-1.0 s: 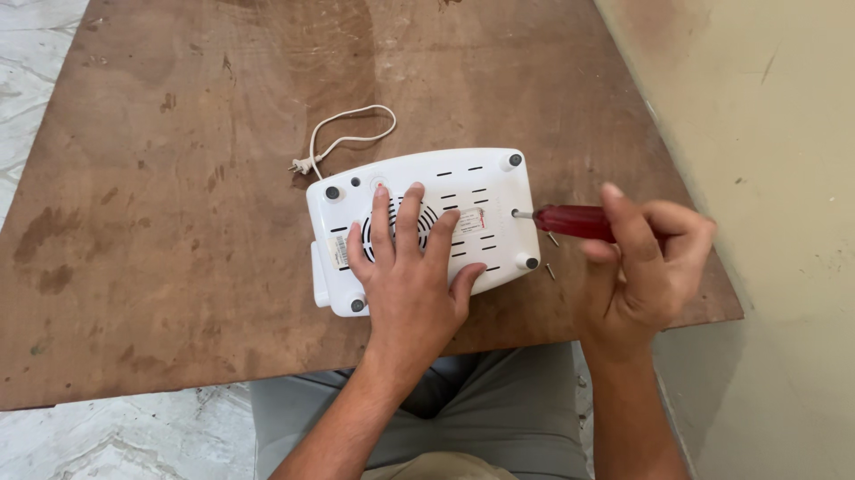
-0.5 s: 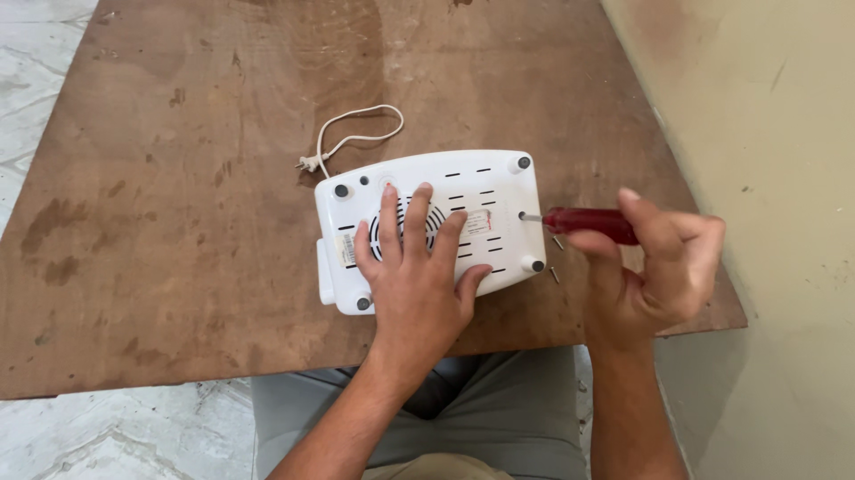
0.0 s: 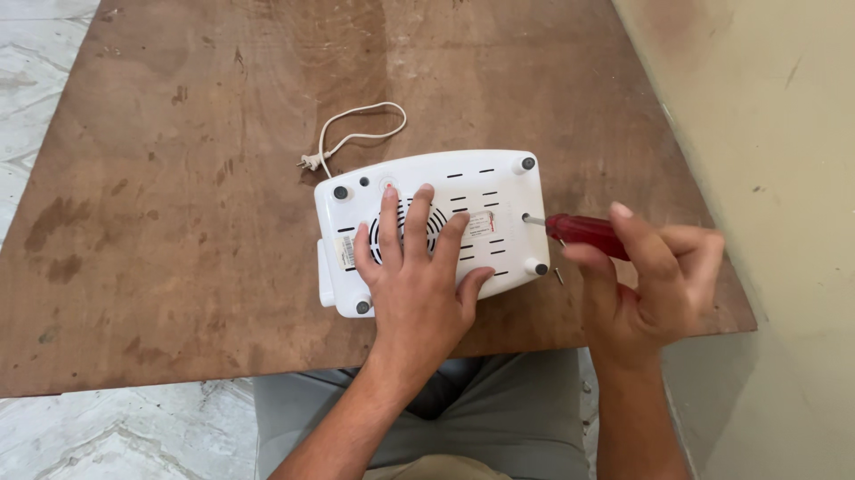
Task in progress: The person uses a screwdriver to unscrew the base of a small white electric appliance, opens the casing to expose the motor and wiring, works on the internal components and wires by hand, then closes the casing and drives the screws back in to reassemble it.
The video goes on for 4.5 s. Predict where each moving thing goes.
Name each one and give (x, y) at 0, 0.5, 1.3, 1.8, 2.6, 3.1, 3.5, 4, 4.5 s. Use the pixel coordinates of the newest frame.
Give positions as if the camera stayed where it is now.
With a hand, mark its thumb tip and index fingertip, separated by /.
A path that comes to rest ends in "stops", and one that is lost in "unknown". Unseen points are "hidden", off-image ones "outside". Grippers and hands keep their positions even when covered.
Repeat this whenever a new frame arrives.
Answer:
red-handled screwdriver: (585, 233) (594, 227) (589, 231) (594, 226) (591, 231) (600, 232) stops
right hand: (573, 243)/(627, 206) (568, 235)/(633, 203) (598, 244)/(642, 208) (605, 243)/(634, 198) (609, 248)/(631, 201) (568, 235)/(642, 197) (592, 234)/(646, 204) (612, 237)/(642, 195) (570, 217)/(648, 199)

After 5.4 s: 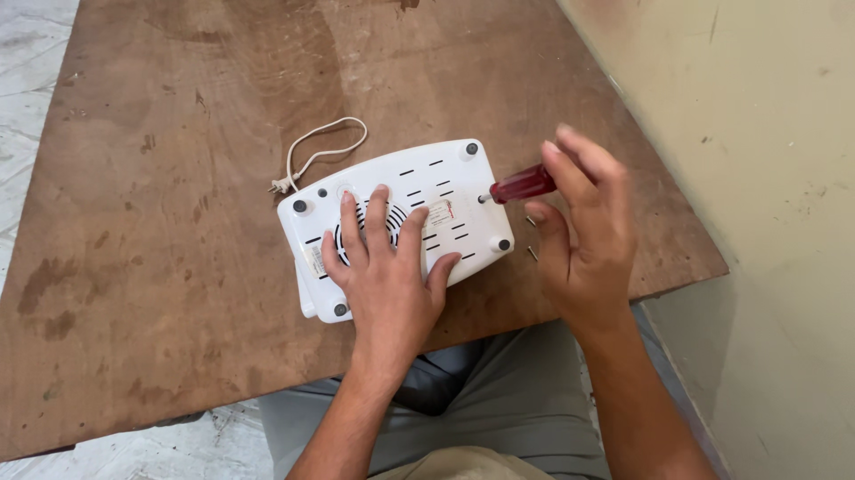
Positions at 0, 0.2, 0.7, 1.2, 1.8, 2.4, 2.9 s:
right hand: (536, 198)/(552, 156) (539, 198)/(544, 161) (513, 194)/(584, 172) (536, 199)/(539, 156) (512, 187)/(573, 161) (540, 196)/(547, 167) (522, 201)/(557, 173)

